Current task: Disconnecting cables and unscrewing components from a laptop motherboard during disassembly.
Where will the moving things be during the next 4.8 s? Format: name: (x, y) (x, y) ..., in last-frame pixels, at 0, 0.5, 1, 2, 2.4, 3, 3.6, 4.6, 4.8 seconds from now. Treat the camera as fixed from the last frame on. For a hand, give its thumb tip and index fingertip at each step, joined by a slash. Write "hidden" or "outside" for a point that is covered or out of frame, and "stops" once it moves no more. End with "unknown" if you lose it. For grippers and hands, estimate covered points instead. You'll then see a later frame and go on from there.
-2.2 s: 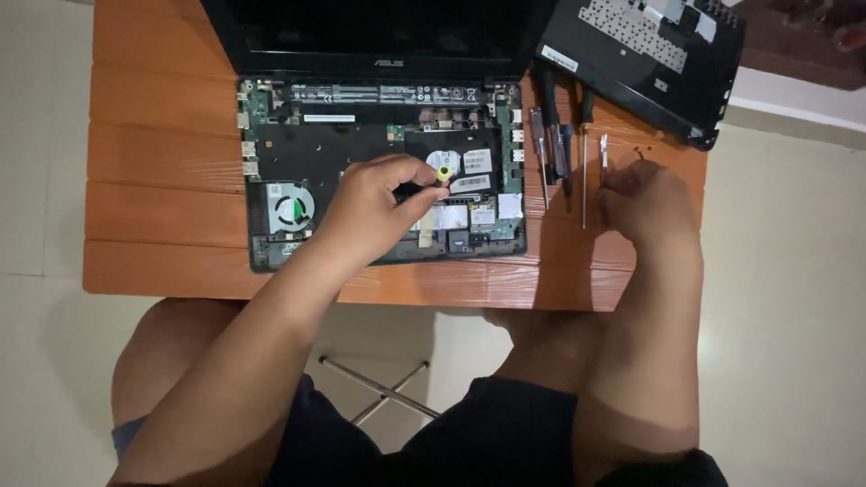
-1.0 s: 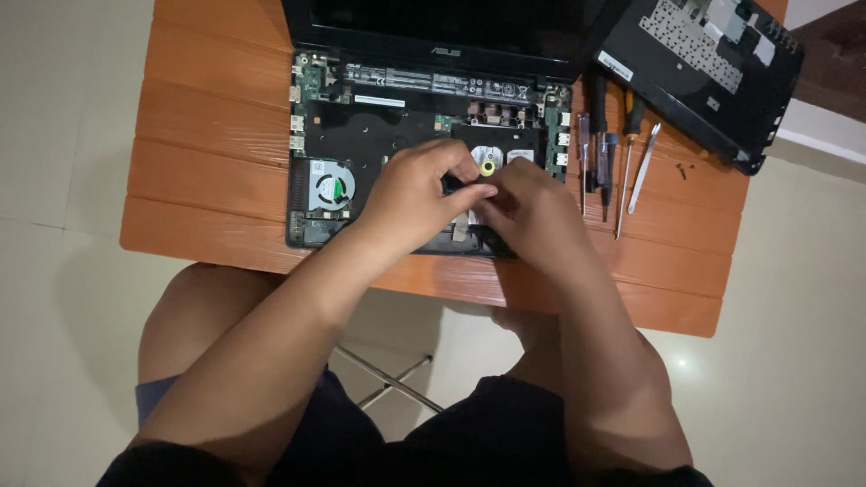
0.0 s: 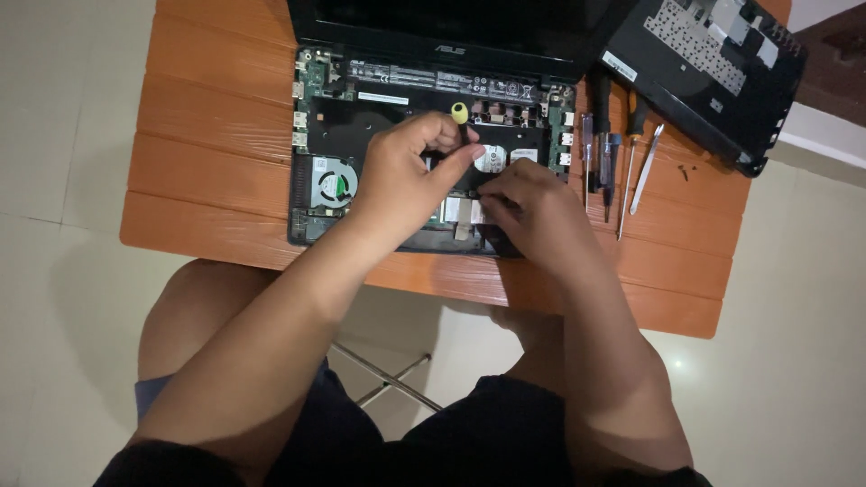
small black screwdriver with yellow cap: (463, 131) (465, 128) (487, 140) (520, 161) (517, 158) (514, 162) (502, 174) (502, 180) (499, 183)
left hand: (474, 149)/(467, 146) (474, 146)/(468, 141) (483, 161)/(477, 152) (463, 177)/(473, 164) (462, 181)/(472, 168) (461, 180)/(473, 168) (471, 194)/(481, 184) (481, 194)/(487, 188) (479, 202)/(482, 189)
right hand: (485, 199)/(480, 191) (487, 206)/(484, 196) (487, 194)/(483, 167) (543, 144)/(528, 136) (536, 146)/(522, 135) (521, 155)/(511, 141) (494, 173)/(488, 164) (488, 180)/(491, 158) (484, 183)/(487, 161)

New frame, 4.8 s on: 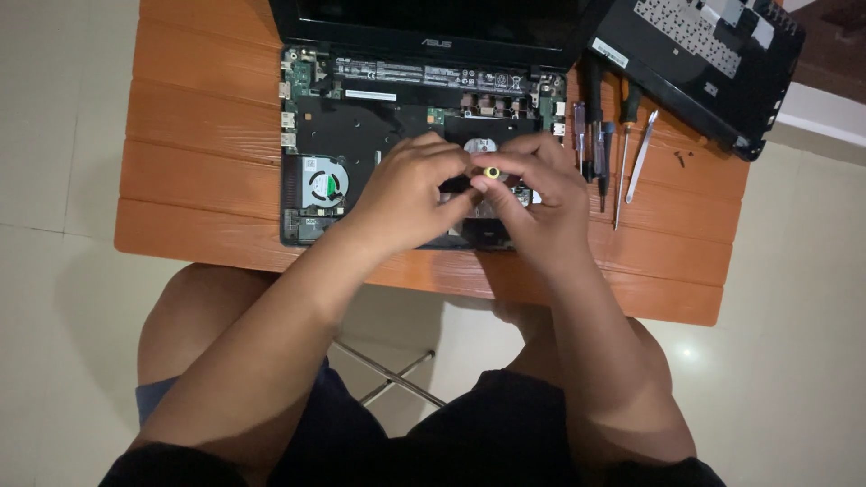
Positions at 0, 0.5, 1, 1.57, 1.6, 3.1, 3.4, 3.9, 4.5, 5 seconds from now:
small black screwdriver with yellow cap: (490, 176) (492, 173) (492, 175) (474, 161) (474, 161) (435, 125) (430, 126) (420, 127) (426, 129) (469, 130)
tiny black screw: hidden hidden hidden hidden hidden (472, 197) (659, 175) (680, 194) (663, 203) hidden
left hand: (471, 196)/(473, 183) (468, 193)/(478, 183) (472, 192)/(475, 181) (467, 179)/(462, 170) (468, 178)/(462, 170) (460, 149)/(440, 148) (456, 149)/(433, 147) (450, 146)/(429, 151) (458, 148)/(433, 155) (476, 163)/(462, 150)
right hand: (473, 176)/(475, 154) (478, 175)/(479, 154) (474, 176)/(479, 158) (510, 170)/(513, 150) (508, 173)/(511, 161) (472, 196)/(475, 192) (650, 164)/(648, 165) (689, 194)/(685, 199) (661, 212)/(662, 204) (646, 135)/(634, 149)

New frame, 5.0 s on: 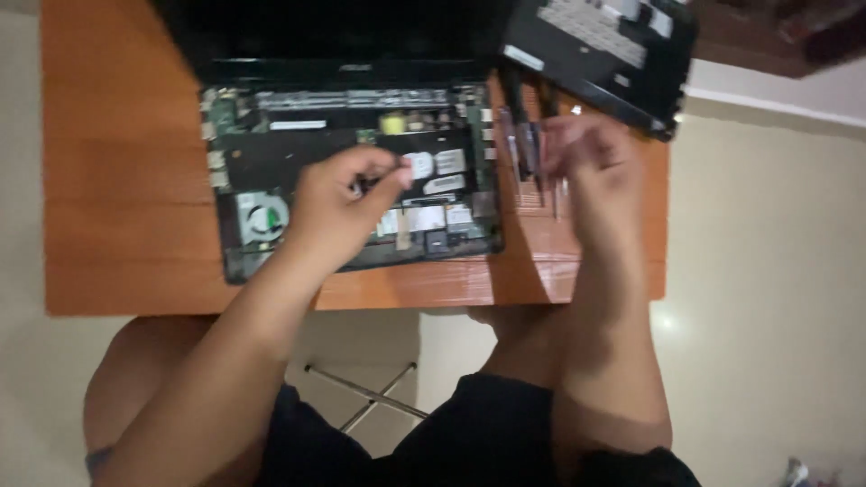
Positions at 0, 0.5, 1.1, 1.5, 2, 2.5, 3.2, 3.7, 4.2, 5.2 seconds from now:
small black screwdriver with yellow cap: (396, 146) (519, 132) (548, 112) (539, 113) (512, 115) (511, 114) (519, 130) (515, 109) (521, 110) (491, 122)
opened black ASUS laptop: (352, 154) (352, 154) (352, 154) (352, 154) (352, 154) (352, 154) (352, 154) (355, 156) (354, 170) (348, 183)
black hard drive cover flap with white labels: (426, 166) (426, 166) (424, 158) (423, 163) (421, 157) (422, 166) (423, 186) stops
left hand: (409, 177)/(394, 166) (414, 210)/(411, 174) (398, 185)/(401, 174) (401, 190)/(403, 178) (397, 189)/(401, 172) (403, 203)/(411, 189) (394, 186)/(351, 118) (222, 103)/(190, 83) (243, 116)/(196, 107) (440, 228)/(439, 178)
right hand: (564, 131)/(555, 145) (518, 124)/(512, 125) (564, 101)/(548, 102) (566, 99)/(538, 105) (534, 103)/(510, 107) (536, 102)/(513, 106) (510, 136)/(498, 155) (507, 123)/(503, 161) (510, 132)/(491, 164) (502, 109)/(488, 114)

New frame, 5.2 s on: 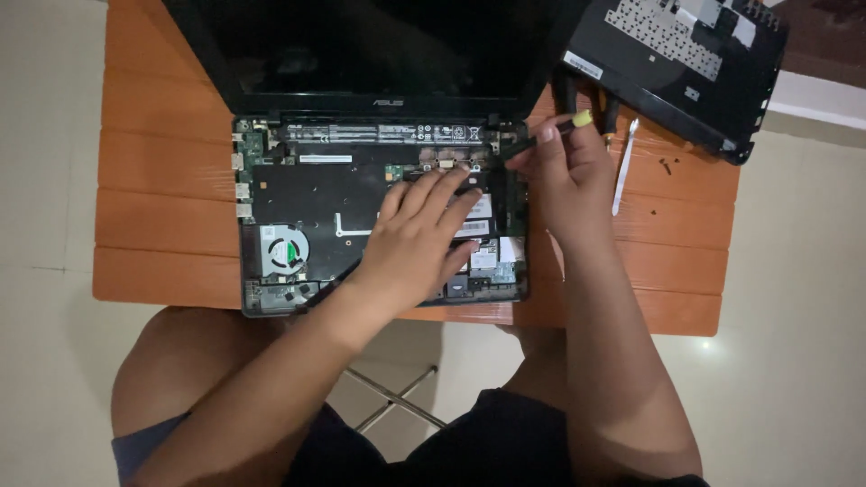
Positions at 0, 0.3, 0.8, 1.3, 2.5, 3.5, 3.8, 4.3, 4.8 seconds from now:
small black screwdriver with yellow cap: (539, 138) (525, 143) (517, 149) (508, 151) stops
left hand: (473, 244)/(477, 193) (473, 241)/(476, 195) (472, 244)/(474, 196) (456, 187)/(472, 148) (515, 154)/(521, 137) (520, 152)/(516, 141) (522, 153)/(516, 137) (478, 229)/(457, 161) (473, 241)/(496, 223)
right hand: (552, 125)/(536, 129) (543, 132)/(528, 136) (521, 139)/(510, 142) (492, 151)/(495, 148) (487, 148)/(502, 162) (501, 153)/(515, 168) (496, 154)/(514, 163) (495, 151)/(510, 155) (497, 154)/(517, 157)

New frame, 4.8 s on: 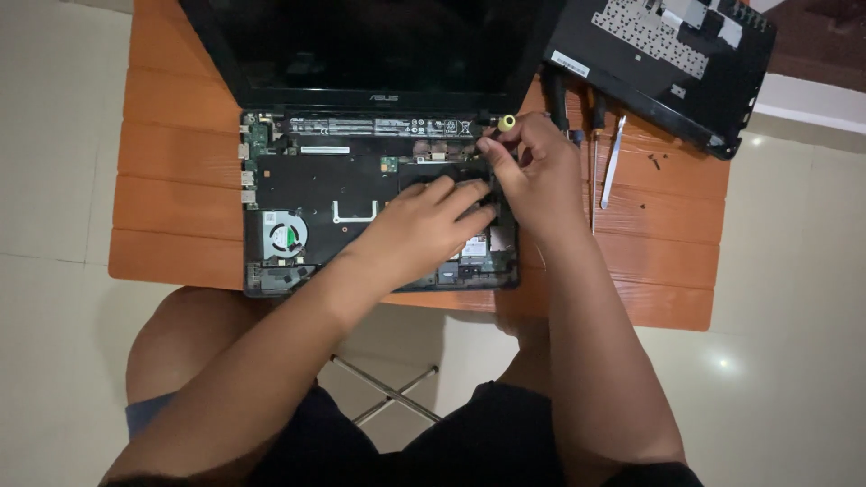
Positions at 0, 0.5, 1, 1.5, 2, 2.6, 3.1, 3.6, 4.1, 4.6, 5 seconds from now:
small black screwdriver with yellow cap: (495, 134) (498, 133) (489, 133) (490, 131) (494, 139) (492, 139) (491, 140) (516, 130) (579, 114) (596, 113) (591, 114)
black hard drive cover flap with white labels: (449, 196) (432, 157) hidden hidden hidden hidden hidden hidden hidden hidden hidden
left hand: (465, 228)/(486, 209) (429, 163)/(442, 155) (452, 180)/(462, 155) (456, 183)/(471, 155) (458, 186)/(470, 157) (456, 183)/(465, 160) (458, 181)/(465, 161) (458, 165)/(464, 152) (445, 161)/(468, 160) (441, 162)/(467, 153) (435, 164)/(464, 160)
right hand: (486, 142)/(505, 146) (486, 139)/(502, 141) (481, 135)/(491, 135) (485, 148)/(512, 85) (499, 132)/(514, 94) (499, 130)/(515, 87) (507, 128)/(510, 102) (541, 112)/(553, 92) (617, 95)/(640, 76) (632, 94)/(655, 75) (626, 94)/(646, 74)

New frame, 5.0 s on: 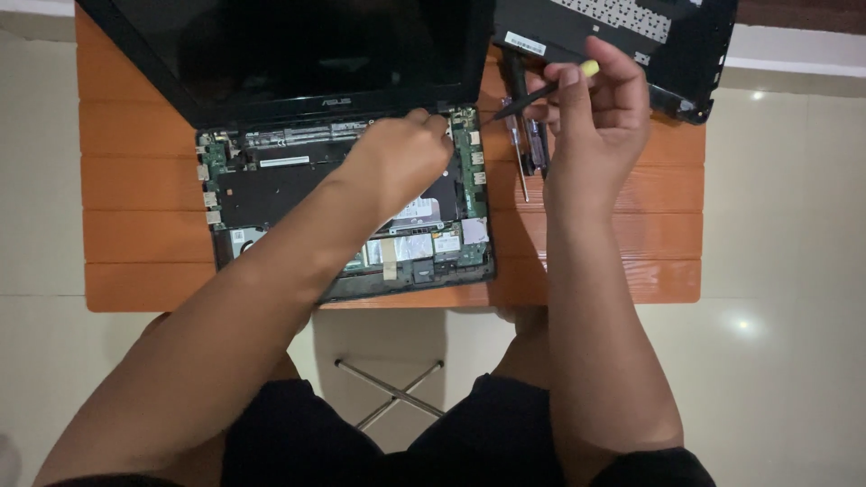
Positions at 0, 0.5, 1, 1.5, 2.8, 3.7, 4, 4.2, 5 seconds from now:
small black screwdriver with yellow cap: (540, 93) (536, 95) (467, 120) (456, 124) (437, 137) stops
left hand: (402, 162)/(431, 153) (397, 155)/(427, 148) (419, 170)/(427, 147) (418, 168)/(423, 143) (435, 161)/(440, 145) (439, 156)/(439, 148) (439, 157)/(437, 144) (444, 159)/(440, 144) (447, 140)/(425, 148)
right hand: (571, 69)/(590, 45) (561, 74)/(577, 49) (484, 99)/(497, 76) (468, 105)/(478, 86) (437, 135)/(420, 107) (435, 131)/(427, 93) (427, 135)/(427, 104) (430, 128)/(428, 118) (430, 129)/(433, 120)

